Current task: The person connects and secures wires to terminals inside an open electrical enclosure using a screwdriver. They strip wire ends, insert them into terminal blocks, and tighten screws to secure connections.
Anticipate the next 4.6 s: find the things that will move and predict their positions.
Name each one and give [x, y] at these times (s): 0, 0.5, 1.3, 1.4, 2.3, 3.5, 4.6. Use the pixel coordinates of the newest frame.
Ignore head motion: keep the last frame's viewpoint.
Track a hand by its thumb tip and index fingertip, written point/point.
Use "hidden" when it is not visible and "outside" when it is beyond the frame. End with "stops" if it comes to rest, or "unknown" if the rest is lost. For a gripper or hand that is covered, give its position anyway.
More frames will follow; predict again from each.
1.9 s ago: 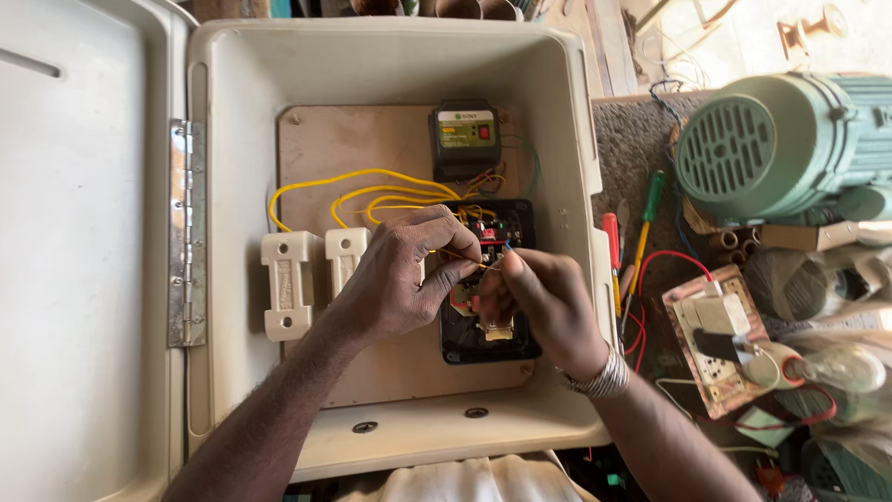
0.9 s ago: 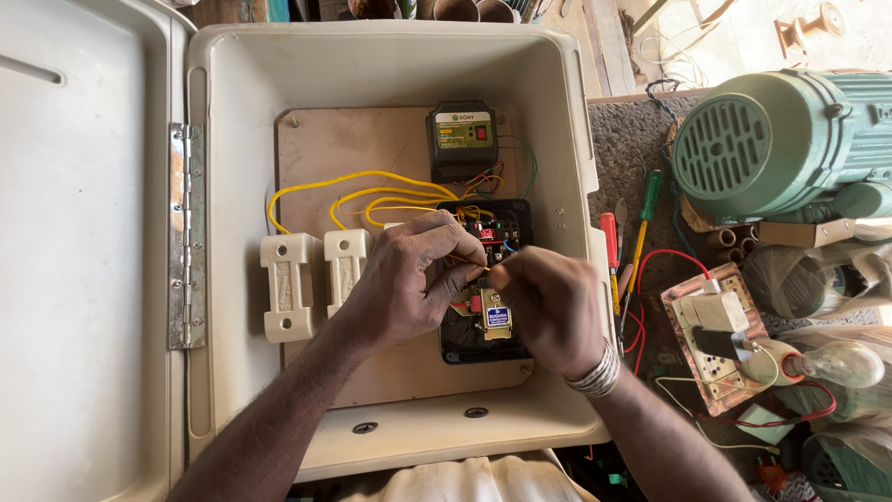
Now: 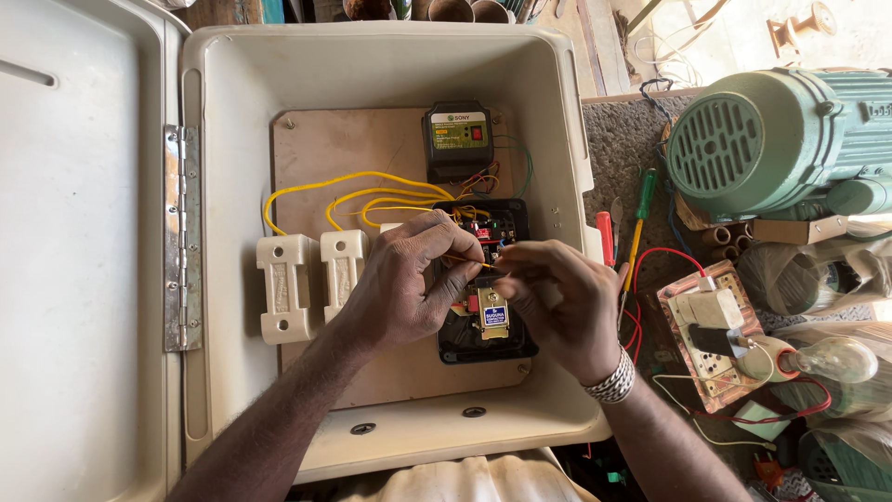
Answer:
thin yellow wire: [488, 265] [490, 265] [500, 275] [500, 275] [569, 201] [500, 175] [500, 175]
thin yellow wire: [401, 209] [401, 209] [401, 209] [401, 209] [401, 209] [452, 263] [475, 277]
left hand: [475, 263]/[471, 257] [478, 266]/[475, 259] [490, 280]/[487, 272] [492, 281]/[489, 273] [389, 233]/[381, 182] [479, 285]/[489, 218] [473, 273]/[467, 267]
right hand: [504, 283]/[515, 261] [505, 268]/[509, 258] [523, 272]/[510, 271] [519, 274]/[511, 275] [667, 198]/[674, 188] [488, 286]/[474, 261] [503, 270]/[514, 281]

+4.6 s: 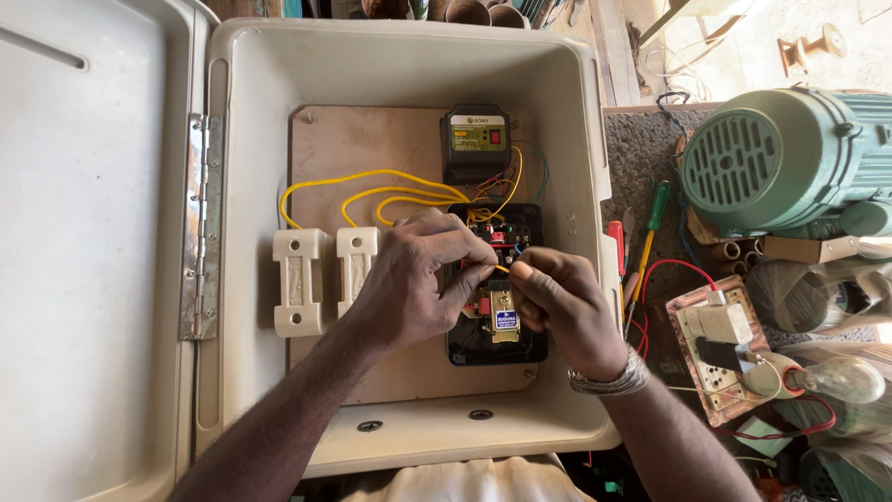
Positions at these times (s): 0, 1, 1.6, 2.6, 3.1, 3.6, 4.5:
thin yellow wire: [502, 269] [502, 263] [521, 272] [524, 268] [552, 195] [569, 154] [604, 173]
left hand: [491, 268]/[485, 261] [484, 266]/[482, 258] [504, 284]/[503, 277] [504, 276]/[503, 273] [488, 250]/[491, 212] [498, 221]/[497, 190] [540, 215]/[549, 190]
right hand: [518, 267]/[528, 279] [518, 270]/[522, 255] [525, 271]/[537, 261] [533, 261]/[527, 265] [604, 191]/[597, 198] [665, 147]/[666, 139] [641, 171]/[646, 163]

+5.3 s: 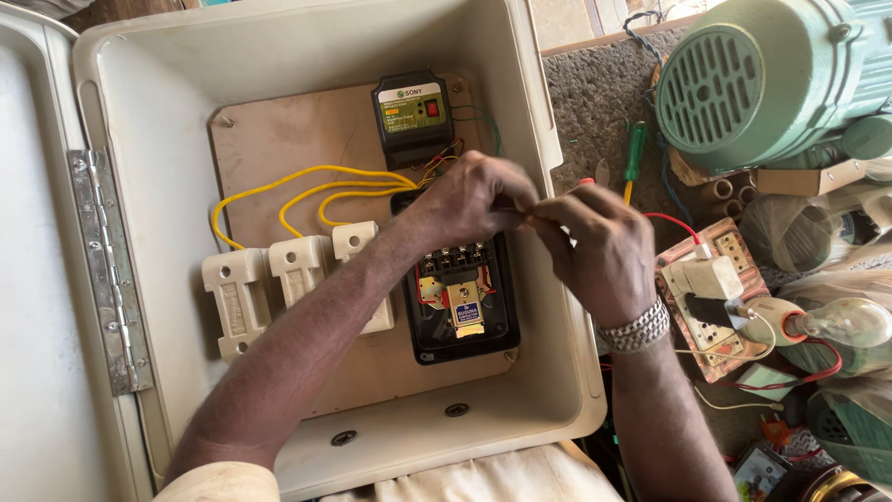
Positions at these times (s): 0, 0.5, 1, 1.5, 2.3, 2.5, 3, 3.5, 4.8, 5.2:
red-handled screwdriver with yellow shaft: [587, 183] [587, 183] [587, 183] [587, 183] [603, 187] [746, 235] [528, 333] [528, 333] [520, 313] [520, 298]
thin yellow wire: [519, 212] [509, 227] [508, 227] [507, 224] [465, 197] [478, 189] [467, 195] [470, 204] [469, 211] [457, 212]
left hand: [532, 222]/[534, 215] [498, 229]/[504, 221] [500, 224]/[481, 206] [495, 224]/[497, 213] [471, 188]/[477, 185] [462, 185]/[482, 172] [460, 171]/[473, 171] [473, 181]/[472, 185] [473, 190]/[471, 195] [465, 195]/[463, 193]
right hand: [528, 220]/[542, 214] [516, 235]/[526, 233] [515, 234]/[525, 231] [512, 233]/[522, 224] [592, 186]/[618, 146] [723, 258]/[773, 273] [526, 365]/[581, 389] [534, 362]/[584, 393] [546, 358]/[544, 326] [534, 331]/[530, 285]

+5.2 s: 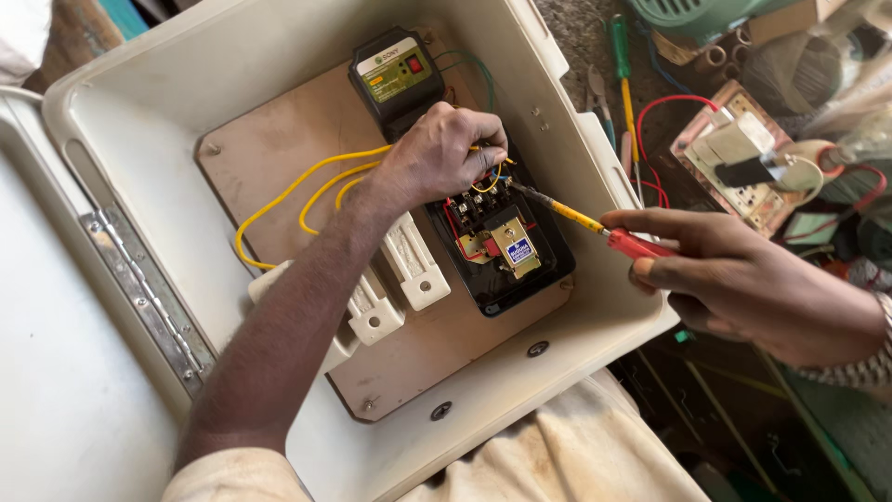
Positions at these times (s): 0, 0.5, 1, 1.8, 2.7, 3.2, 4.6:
red-handled screwdriver with yellow shaft: [608, 233] [600, 224] [597, 253] [592, 256] [596, 238] [582, 227] [589, 233]
right hand: [629, 261]/[601, 220] [633, 249]/[588, 215] [610, 270]/[594, 235] [605, 272]/[591, 239] [609, 253]/[590, 228] [615, 263]/[609, 221] [613, 276]/[594, 243]

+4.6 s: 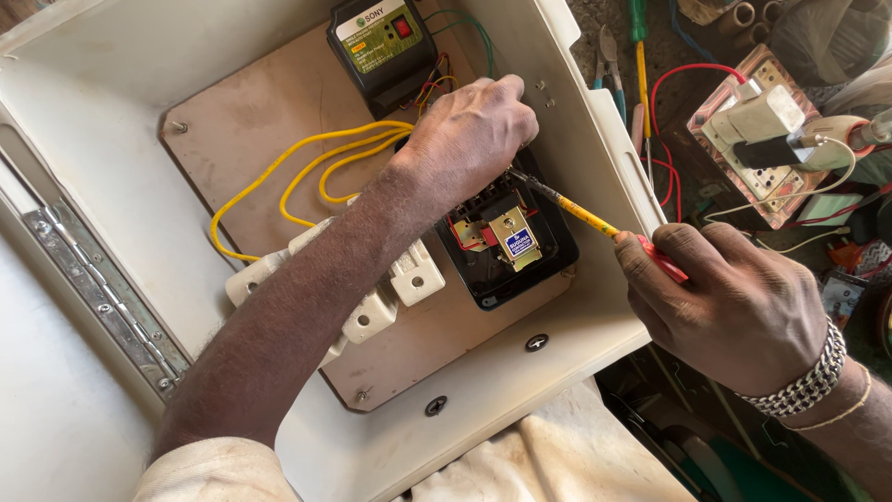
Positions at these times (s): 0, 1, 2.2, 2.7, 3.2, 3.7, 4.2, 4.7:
red-handled screwdriver with yellow shaft: [619, 236] [617, 243] [609, 248] [609, 249] [607, 249] stops
left hand: [511, 129]/[503, 142] [509, 133]/[501, 143] [498, 163]/[513, 144] [506, 145]/[520, 135] [500, 140]/[508, 139] [489, 154]/[503, 143] [483, 156]/[502, 155] [492, 156]/[505, 148]
right hand: [640, 281]/[622, 245] [649, 279]/[621, 256] [619, 295]/[620, 267] [618, 286]/[615, 272] [625, 288]/[612, 272] [631, 287]/[615, 273] [631, 290]/[610, 267] [628, 300]/[622, 294]

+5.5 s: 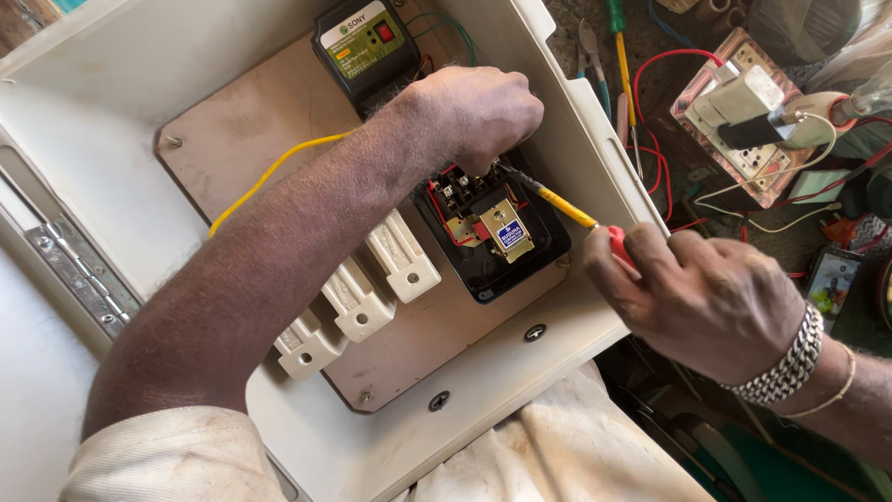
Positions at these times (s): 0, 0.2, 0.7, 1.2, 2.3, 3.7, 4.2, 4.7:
red-handled screwdriver with yellow shaft: [598, 227] [599, 219] [590, 211] [601, 222] [590, 213] [770, 191] [746, 145] [607, 79]
thin yellow wire: hidden hidden hidden hidden hidden [499, 91] [518, 120] [553, 149]
left hand: [472, 156]/[494, 144] [472, 156]/[492, 144] [472, 165]/[494, 144] [478, 153]/[486, 146] [475, 157]/[489, 149] [475, 144]/[487, 117] [497, 115]/[497, 94] [545, 129]/[525, 94]
right hand: [639, 254]/[609, 227] [634, 236]/[602, 216] [622, 241]/[600, 211] [641, 248]/[613, 228] [622, 249]/[588, 209] [784, 237]/[778, 185] [726, 201]/[721, 140] [579, 107]/[574, 94]

